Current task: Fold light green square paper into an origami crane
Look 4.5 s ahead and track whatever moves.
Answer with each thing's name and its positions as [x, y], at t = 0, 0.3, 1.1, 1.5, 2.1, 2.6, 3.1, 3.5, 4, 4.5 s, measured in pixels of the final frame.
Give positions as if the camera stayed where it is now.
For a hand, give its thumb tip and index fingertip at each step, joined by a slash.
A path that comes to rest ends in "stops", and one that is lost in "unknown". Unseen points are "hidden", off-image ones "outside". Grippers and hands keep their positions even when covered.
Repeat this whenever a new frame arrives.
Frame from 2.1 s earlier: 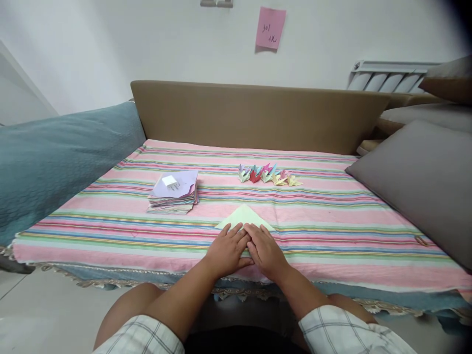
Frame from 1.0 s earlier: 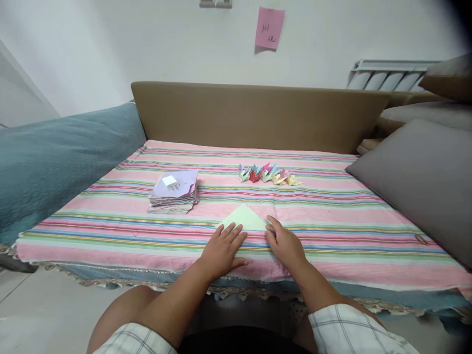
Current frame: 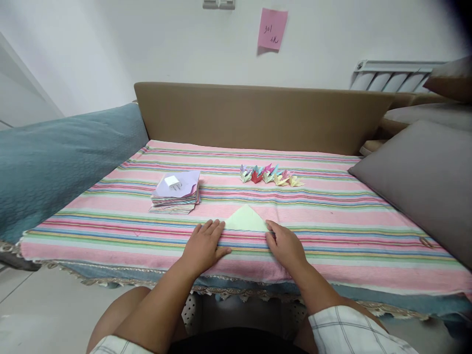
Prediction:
light green square paper: [246, 218] [246, 218] [245, 218] [246, 218] [246, 219] [244, 224] [246, 231] [246, 230] [245, 235] [243, 231]
left hand: [229, 250]/[226, 225] [249, 268]/[253, 237] [233, 253]/[232, 232] [223, 231]/[221, 223] [223, 229]/[223, 223] [223, 229]/[224, 214] [226, 233]/[230, 228] [235, 235]/[235, 230] [235, 241]/[234, 227] [256, 281]/[263, 259]
right hand: [269, 232]/[266, 221] [263, 234]/[257, 225] [269, 231]/[264, 222] [270, 230]/[270, 222] [269, 231]/[268, 225] [273, 234]/[268, 234] [274, 235]/[267, 235] [275, 234]/[266, 232] [268, 232]/[263, 225] [266, 232]/[261, 228]

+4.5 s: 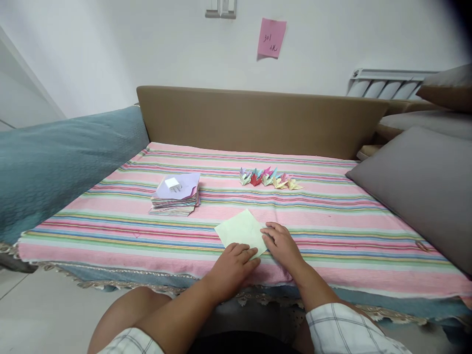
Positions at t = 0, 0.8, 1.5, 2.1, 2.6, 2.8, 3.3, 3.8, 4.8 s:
light green square paper: [242, 233] [244, 235] [244, 234] [245, 234] [244, 230] [245, 232] [244, 229] [247, 234] [247, 224]
left hand: [255, 283]/[262, 262] [229, 249]/[232, 256] [232, 251]/[233, 237] [241, 268]/[245, 237] [240, 255]/[242, 235] [238, 258]/[243, 236] [227, 241]/[235, 229] [229, 246]/[230, 233] [224, 229]/[220, 234]
right hand: [265, 235]/[260, 230] [265, 234]/[259, 230] [267, 240]/[259, 235] [257, 258]/[253, 234] [257, 252]/[254, 235] [258, 251]/[253, 238] [264, 241]/[253, 234] [274, 244]/[263, 235] [270, 230]/[270, 236]

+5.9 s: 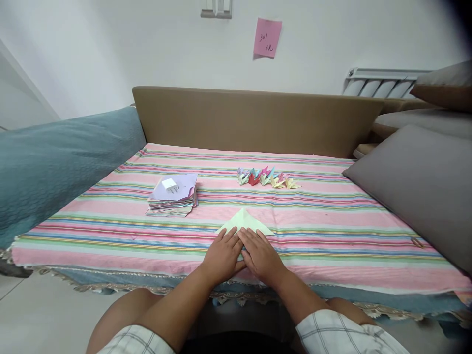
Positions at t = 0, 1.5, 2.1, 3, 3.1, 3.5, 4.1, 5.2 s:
light green square paper: [243, 222] [237, 224] [239, 223] [244, 224] [244, 225] [245, 223] [243, 236] [244, 232]
left hand: [248, 261]/[249, 237] [250, 266]/[248, 237] [249, 267]/[248, 235] [227, 233]/[223, 222] [227, 233]/[224, 223] [225, 234]/[225, 231] [217, 235]/[227, 233] [235, 256]/[233, 228]
right hand: [244, 252]/[237, 234] [240, 226]/[244, 205] [242, 241]/[244, 223] [262, 232]/[264, 224] [262, 233]/[264, 224] [265, 233]/[263, 228] [271, 238]/[258, 237] [261, 244]/[257, 229]

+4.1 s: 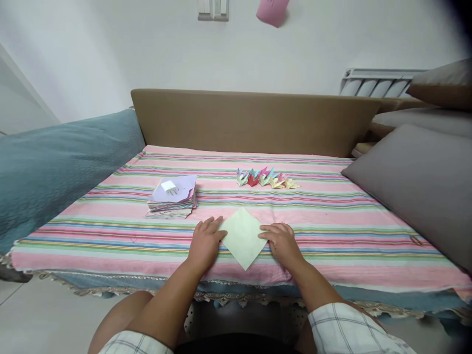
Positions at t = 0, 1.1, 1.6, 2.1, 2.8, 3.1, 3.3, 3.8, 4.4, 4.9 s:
light green square paper: [243, 237] [244, 233] [243, 227] [249, 228] [241, 230] [239, 227] [239, 226] [244, 233] stops
left hand: [217, 237]/[227, 234] [235, 257]/[233, 229] [222, 233]/[226, 230] [227, 222]/[221, 228] [225, 224]/[226, 229] [225, 218]/[226, 219] [231, 227]/[230, 222] [234, 242]/[234, 233] [237, 254]/[242, 233] [237, 256]/[243, 238]
right hand: [271, 239]/[258, 238] [262, 245]/[257, 230] [268, 233]/[262, 230] [274, 222]/[272, 217] [244, 241]/[240, 233] [242, 236]/[239, 229] [241, 236]/[239, 228] [247, 233]/[240, 226] [251, 235]/[247, 238] [253, 236]/[249, 240]

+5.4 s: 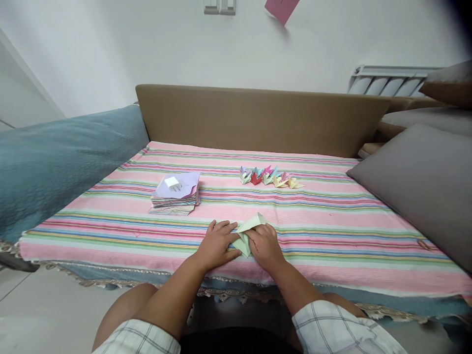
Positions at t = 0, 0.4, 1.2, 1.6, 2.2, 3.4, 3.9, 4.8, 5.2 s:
left hand: [239, 255]/[242, 240] [240, 257]/[239, 234] [233, 236]/[238, 218] [233, 238]/[238, 218] [233, 237]/[235, 217] [232, 238]/[238, 217] [231, 241]/[245, 227] [233, 249]/[248, 236] [232, 250]/[249, 237]
right hand: [250, 237]/[241, 231] [244, 240]/[243, 237] [243, 242]/[240, 235] [257, 231]/[256, 224] [271, 219]/[263, 211] [259, 232]/[250, 218] [263, 226]/[253, 218] [259, 234]/[251, 232] [258, 240]/[243, 232]

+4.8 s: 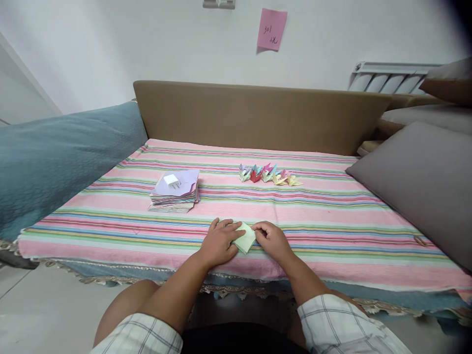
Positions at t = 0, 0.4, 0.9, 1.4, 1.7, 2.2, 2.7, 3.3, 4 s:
left hand: [232, 246]/[247, 233] [232, 247]/[249, 234] [233, 245]/[247, 235] [227, 247]/[241, 238] [226, 249]/[238, 242] stops
right hand: [258, 231]/[250, 229] [257, 237]/[242, 229] [255, 236]/[244, 218] [263, 236]/[253, 227] [257, 236]/[250, 233] [248, 239]/[242, 232] [253, 253]/[243, 254] [248, 235]/[240, 226] [249, 233]/[247, 226]

